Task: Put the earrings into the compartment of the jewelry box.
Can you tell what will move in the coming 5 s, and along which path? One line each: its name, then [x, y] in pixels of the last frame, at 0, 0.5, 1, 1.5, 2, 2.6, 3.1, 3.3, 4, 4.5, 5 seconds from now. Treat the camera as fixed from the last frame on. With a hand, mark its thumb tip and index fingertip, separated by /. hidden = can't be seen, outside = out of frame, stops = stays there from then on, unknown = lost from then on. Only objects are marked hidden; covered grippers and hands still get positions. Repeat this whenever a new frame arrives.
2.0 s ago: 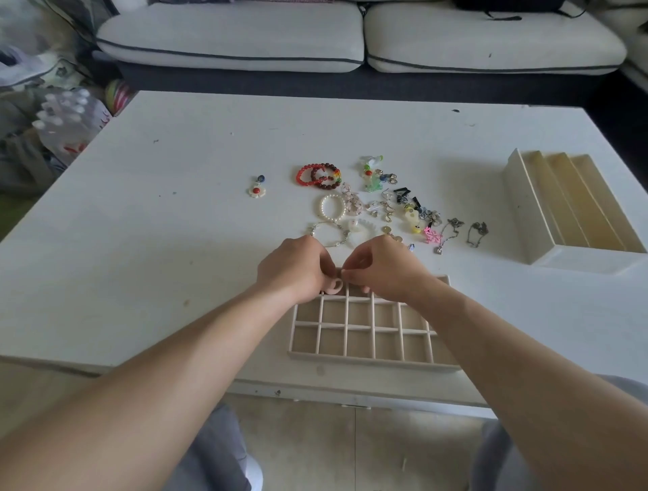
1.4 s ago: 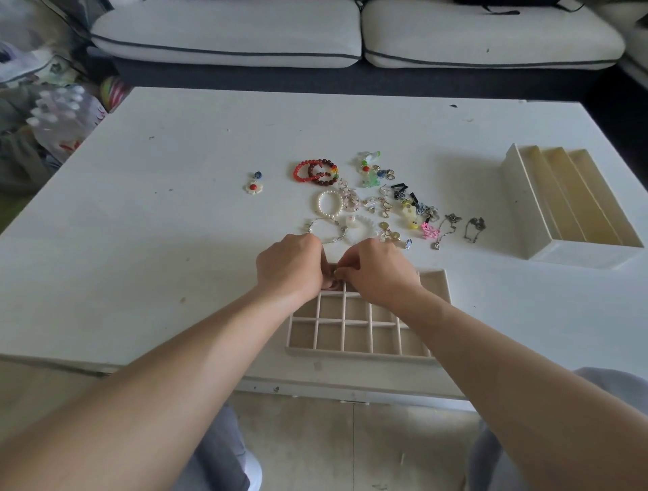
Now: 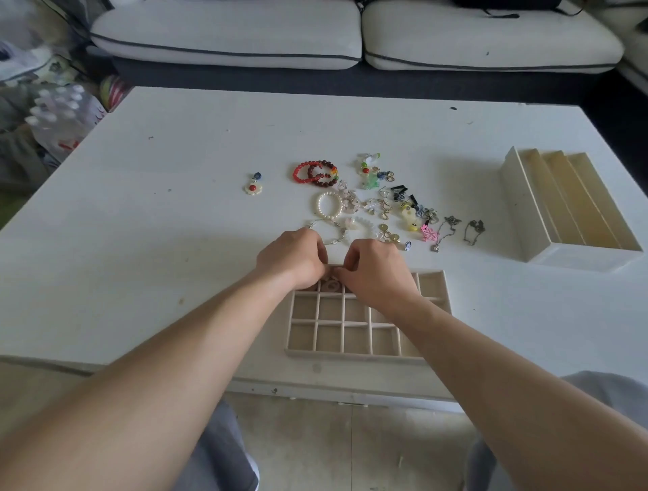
black stud earring with gold motif: hidden hidden hidden hidden [390, 197] [382, 225] [355, 274] [351, 277] [351, 285] stops
left hand: [326, 265]/[321, 261] [356, 220]/[362, 222] [373, 204]/[379, 210] [372, 211]/[373, 218] [392, 203]/[390, 203] [377, 227]/[380, 231] [339, 258]/[346, 254] [336, 263]/[346, 262] [331, 262]/[352, 265] [333, 255]/[352, 270] [387, 215]/[392, 210]
right hand: [339, 269]/[348, 269] [417, 225]/[403, 224] [399, 237]/[397, 233] [399, 226]/[396, 231] [398, 196]/[391, 196] [389, 224]/[383, 224] [357, 273]/[358, 265] [353, 272]/[353, 268] [360, 273]/[350, 271] [375, 249]/[361, 248] [431, 215]/[411, 209]

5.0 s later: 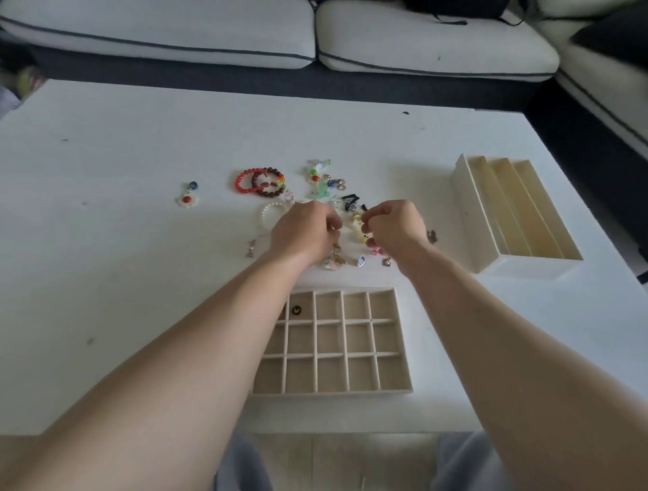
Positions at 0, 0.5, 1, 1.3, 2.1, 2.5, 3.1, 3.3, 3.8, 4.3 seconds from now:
black stud earring with gold motif: hidden hidden [328, 211] [330, 216] [328, 220] [312, 252] [302, 304] [302, 305] hidden hidden
left hand: [335, 229]/[341, 223] [340, 223]/[343, 213] [324, 215]/[321, 208] [330, 219]/[327, 211] [324, 225]/[320, 214] [309, 259]/[306, 245] [290, 297]/[297, 298] [294, 296]/[297, 297] [293, 300]/[294, 300] [289, 298]/[292, 295]
right hand: [380, 229]/[359, 223] [370, 226]/[352, 224] [327, 224]/[330, 215] [335, 226]/[334, 215] [337, 220]/[331, 216] [321, 257]/[315, 252] [309, 298]/[300, 298] [309, 296]/[297, 299] [304, 293]/[297, 274] [301, 294]/[298, 282]

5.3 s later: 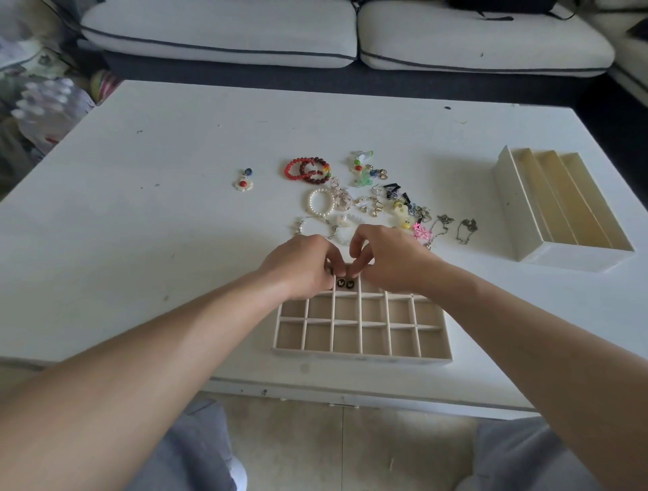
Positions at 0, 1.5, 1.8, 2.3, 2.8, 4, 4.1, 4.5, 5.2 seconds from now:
solid black stud earring: hidden [397, 221] [397, 211] [392, 219] [387, 232] [367, 279] [367, 282] stops
left hand: [326, 270]/[345, 274] [387, 225]/[396, 221] [393, 214]/[399, 206] [387, 214]/[391, 219] [380, 234]/[383, 230] [353, 253]/[359, 251] [351, 255]/[358, 254] [349, 258]/[359, 257] [362, 266]/[375, 275]
right hand: [370, 265]/[352, 257] [402, 227]/[402, 226] [399, 216]/[398, 216] [400, 215]/[394, 224] [397, 231]/[391, 227] [376, 276]/[368, 274] [375, 276]/[367, 273] [373, 276]/[367, 274] [377, 269]/[370, 263]

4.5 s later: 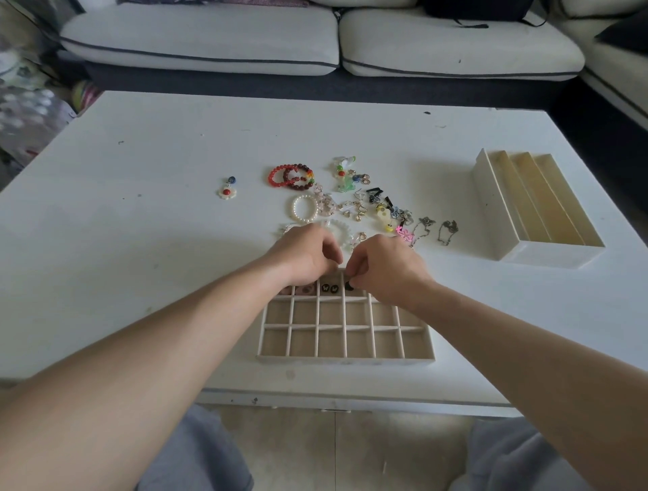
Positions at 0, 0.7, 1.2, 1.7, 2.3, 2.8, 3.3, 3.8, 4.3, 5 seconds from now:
solid black stud earring: hidden hidden hidden hidden hidden hidden hidden [373, 246] [376, 228] [367, 215]
left hand: [332, 263]/[342, 262] [345, 270]/[358, 278] [336, 248]/[353, 254] [337, 224]/[351, 208] [327, 219]/[334, 199] [311, 222]/[309, 214] [326, 225]/[331, 224] [372, 250]/[375, 240] [371, 234]/[378, 226] [365, 216]/[365, 201]
right hand: [357, 280]/[350, 278] [360, 273]/[353, 267] [380, 245]/[365, 240] [413, 219]/[394, 215] [401, 229]/[378, 225] [359, 228]/[363, 215] [395, 210]/[389, 212] [408, 227]/[396, 227] [386, 232]/[380, 231] [372, 217]/[364, 209]

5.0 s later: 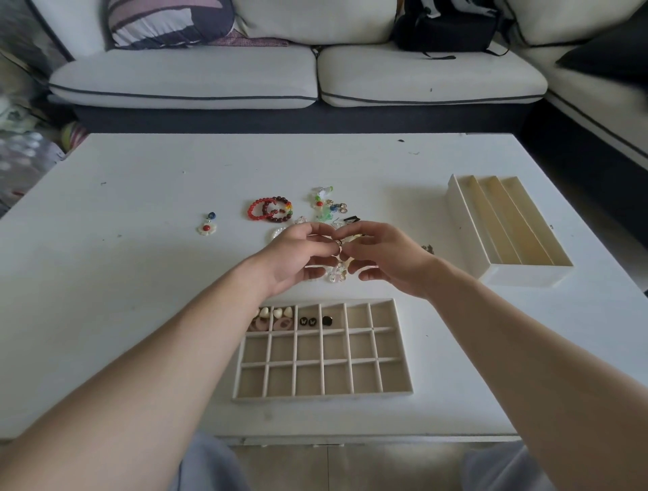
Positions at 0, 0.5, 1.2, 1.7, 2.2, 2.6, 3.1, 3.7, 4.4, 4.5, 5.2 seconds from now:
solid black stud earring: [339, 248] [342, 248] [341, 270] [334, 292] [341, 307] [340, 310] [337, 319] hidden hidden hidden hidden
left hand: [337, 248]/[337, 234] [339, 246]/[341, 238] [340, 269]/[333, 253] [330, 294]/[323, 277] [320, 307]/[328, 305] [323, 314]/[330, 313] [327, 311]/[325, 322] [320, 314]/[323, 319] [324, 313]/[329, 313] [323, 315]/[328, 313] [321, 312]/[328, 308]
right hand: [343, 250]/[335, 243] [344, 248]/[346, 250] [350, 270]/[339, 266] [344, 295]/[332, 288] [349, 307]/[334, 311] [346, 310]/[337, 311] [345, 310]/[327, 314] [344, 306]/[347, 314] [345, 309]/[351, 321] [342, 306]/[350, 320] [343, 305]/[343, 316]

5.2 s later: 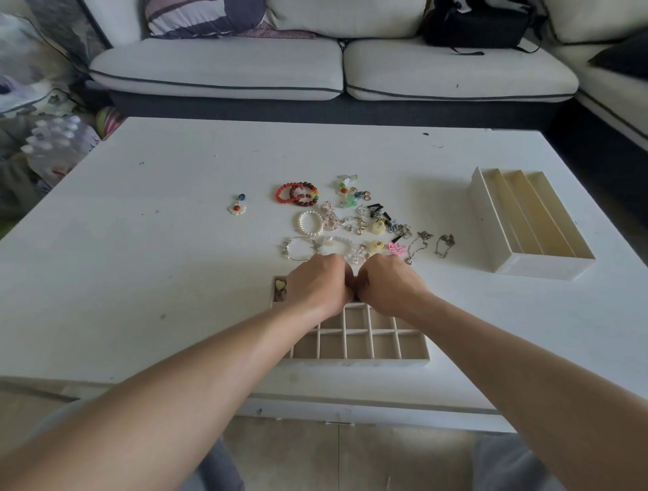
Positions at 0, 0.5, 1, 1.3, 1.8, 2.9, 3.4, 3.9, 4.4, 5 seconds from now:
yellow flower earring: [376, 247] [376, 247] [376, 247] [376, 247] hidden [371, 228] [379, 231] [389, 247] [385, 277] [372, 289]
left hand: [345, 289]/[352, 286] [342, 287]/[355, 292] [344, 255]/[353, 256] [354, 245]/[361, 237] [367, 249]/[369, 239] [371, 231]/[370, 217] [382, 236]/[375, 219] [390, 255]/[384, 236] [366, 257]/[371, 251] [350, 270]/[358, 271]
right hand: [366, 284]/[365, 295] [377, 281]/[354, 285] [396, 250]/[378, 255] [406, 241]/[387, 233] [372, 247]/[370, 243] [381, 227]/[374, 225] [378, 229]/[378, 228] [388, 249]/[388, 246] [388, 271]/[386, 268] [375, 284]/[373, 284]

